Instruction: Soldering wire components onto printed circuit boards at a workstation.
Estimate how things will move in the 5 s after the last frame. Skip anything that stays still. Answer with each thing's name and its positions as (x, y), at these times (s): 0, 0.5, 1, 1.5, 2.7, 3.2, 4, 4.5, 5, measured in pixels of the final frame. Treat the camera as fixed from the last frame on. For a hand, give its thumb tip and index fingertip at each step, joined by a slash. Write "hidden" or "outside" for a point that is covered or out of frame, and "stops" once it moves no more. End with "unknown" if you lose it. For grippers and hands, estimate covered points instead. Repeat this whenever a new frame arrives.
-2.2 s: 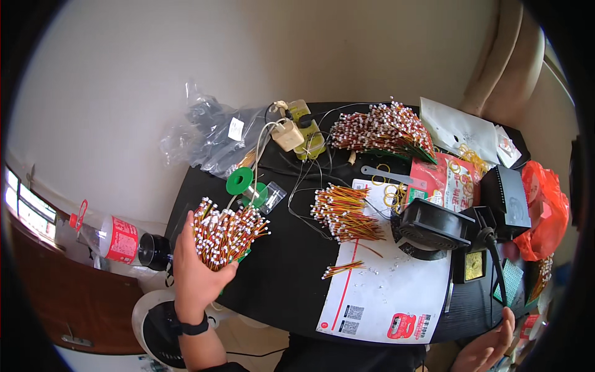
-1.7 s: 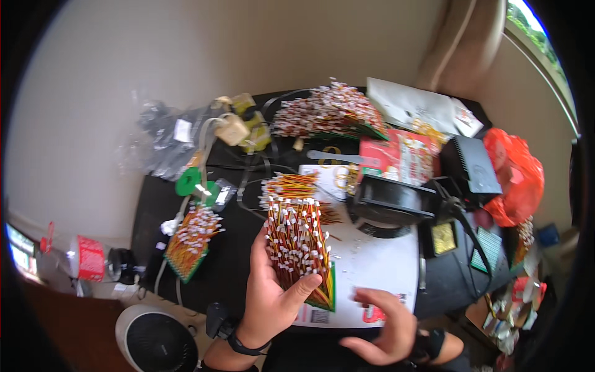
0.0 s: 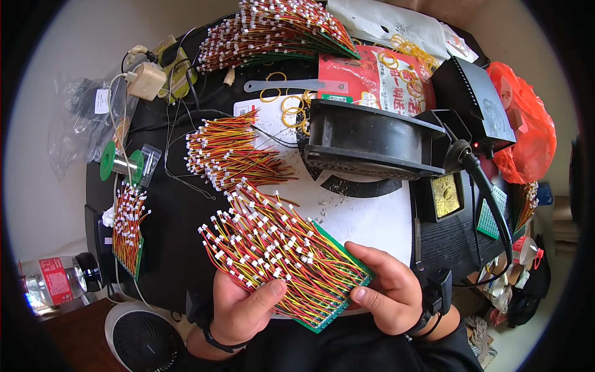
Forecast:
green circuit board with red and yellow wires: (290, 260) (288, 261) (285, 262) (278, 266) (273, 279) (267, 283) (268, 287) stops
left hand: (281, 285)/(267, 230) (277, 284)/(270, 231) (287, 288)/(274, 236) (285, 334)/(255, 243) (282, 365)/(314, 254) (271, 371)/(302, 253) (245, 370)/(228, 224) outside/(240, 219) outside/(230, 222)
right hand: (351, 293)/(341, 249) (353, 293)/(342, 248) (351, 294)/(346, 243) (311, 331)/(358, 233) (308, 333)/(330, 255) (300, 334)/(315, 263) (307, 313)/(312, 266) (311, 310)/(319, 264) (313, 307)/(317, 265)

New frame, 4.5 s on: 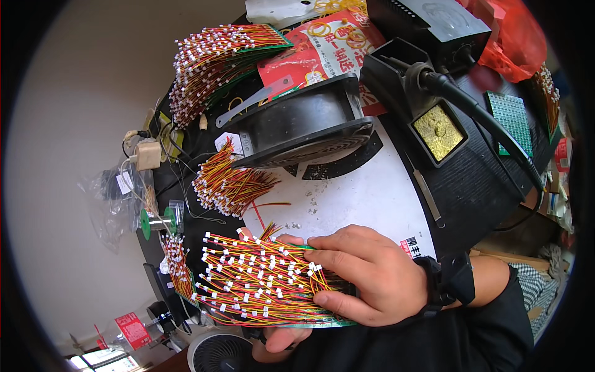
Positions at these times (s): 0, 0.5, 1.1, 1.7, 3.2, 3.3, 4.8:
green circuit board with red and yellow wires: (274, 283) (275, 283) (269, 286) (269, 289) (267, 292) stops
right hand: (321, 297)/(312, 253) (324, 294)/(313, 254) (298, 315)/(274, 263) (309, 295)/(277, 261) (282, 306)/(254, 263) (282, 305)/(254, 263) (283, 303)/(254, 272)

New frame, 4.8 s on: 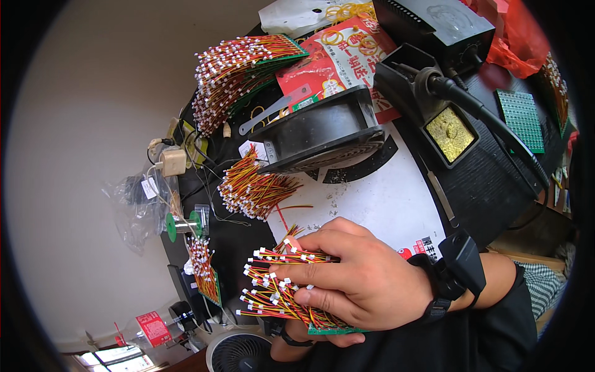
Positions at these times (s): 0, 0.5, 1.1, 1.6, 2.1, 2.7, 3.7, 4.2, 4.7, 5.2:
green circuit board with red and yellow wires: (290, 293) (290, 293) (290, 294) (291, 293) (330, 280) (375, 211) stops
black-handled soldering iron: (443, 88) (443, 88) (443, 88) (443, 88) (443, 88) (443, 88) (526, 203) (435, 282) (407, 269) (403, 270)
right hand: (303, 300)/(277, 270) (303, 299)/(277, 269) (303, 299)/(278, 270) (304, 305)/(278, 269) (378, 297)/(393, 231) (435, 207)/(437, 175) (560, 247)/(560, 182) (444, 310)/(462, 279) (421, 291)/(433, 269) (419, 296)/(431, 271)

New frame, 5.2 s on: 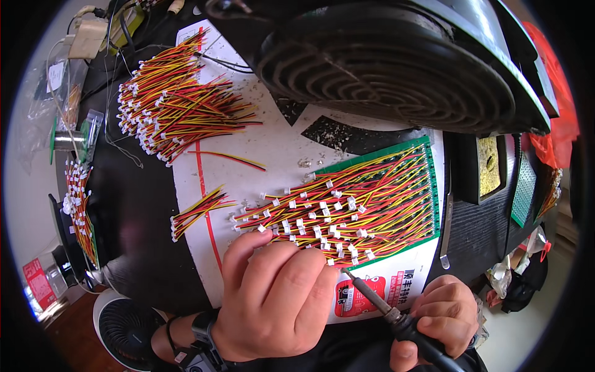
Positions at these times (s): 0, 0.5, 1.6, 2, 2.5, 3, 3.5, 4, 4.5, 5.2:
black-handled soldering iron: (403, 326) (404, 326) (407, 334) (413, 334) (417, 328) (429, 326) (440, 324) (439, 322) (423, 315) (427, 314)
left hand: (318, 279)/(322, 273) (318, 278)/(322, 274) (318, 280)/(324, 274) (319, 280)/(320, 270) (313, 278)/(332, 269) (317, 276)/(326, 262) (320, 289)/(342, 283) (328, 275)/(341, 270) (320, 277)/(332, 270) unknown
right hand: (392, 345)/(423, 324) (393, 346)/(424, 323) (401, 350)/(423, 330) (400, 353)/(429, 332) (404, 349)/(434, 327) (413, 346)/(443, 326) (423, 343)/(450, 323) (421, 341)/(451, 320) (410, 336)/(439, 313) (411, 338)/(443, 314)

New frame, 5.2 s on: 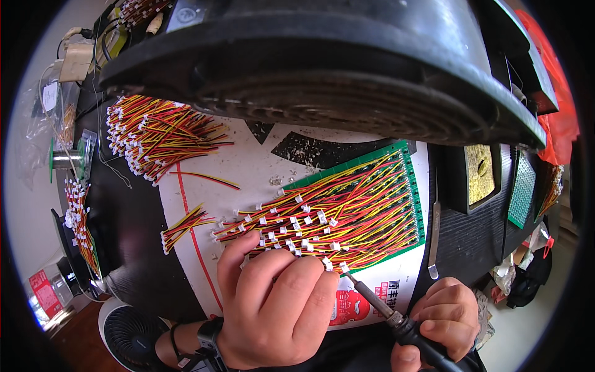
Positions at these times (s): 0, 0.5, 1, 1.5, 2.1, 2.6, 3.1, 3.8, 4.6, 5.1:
black-handled soldering iron: (405, 329) (407, 329) (405, 330) (405, 330) (406, 332) (435, 344) hidden hidden (489, 316) (453, 328)
right hand: (395, 349)/(427, 327) (395, 351)/(426, 330) (394, 350)/(424, 329) (395, 349)/(427, 328) (395, 351)/(428, 330) (420, 370)/(448, 338) unknown

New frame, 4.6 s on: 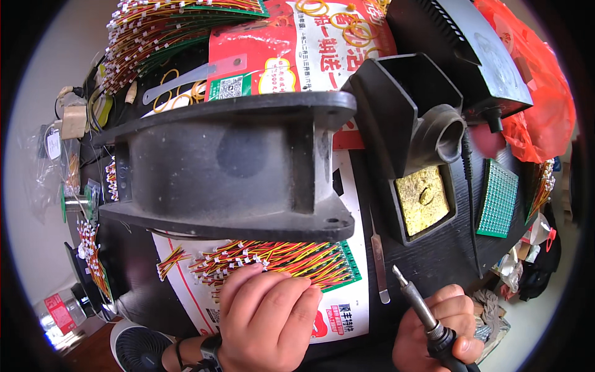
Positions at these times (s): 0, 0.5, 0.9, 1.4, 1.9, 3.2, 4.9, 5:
black-handled soldering iron: (440, 340) (405, 348) (392, 337) (390, 334) (391, 331) (392, 338) (410, 342) (410, 343)
left hand: (311, 301)/(311, 294) (307, 296)/(308, 292) (308, 299)/(311, 289) (315, 291)/(316, 284) (319, 286)/(318, 280) (318, 285)/(316, 283) (313, 295)/(313, 284) (314, 295)/(315, 284)
right hand: outside/(463, 342) (398, 365)/(424, 346) (395, 354)/(411, 335) (393, 348)/(411, 331) (387, 351)/(409, 331) (396, 356)/(413, 336) (409, 368)/(425, 341) (411, 367)/(426, 340)

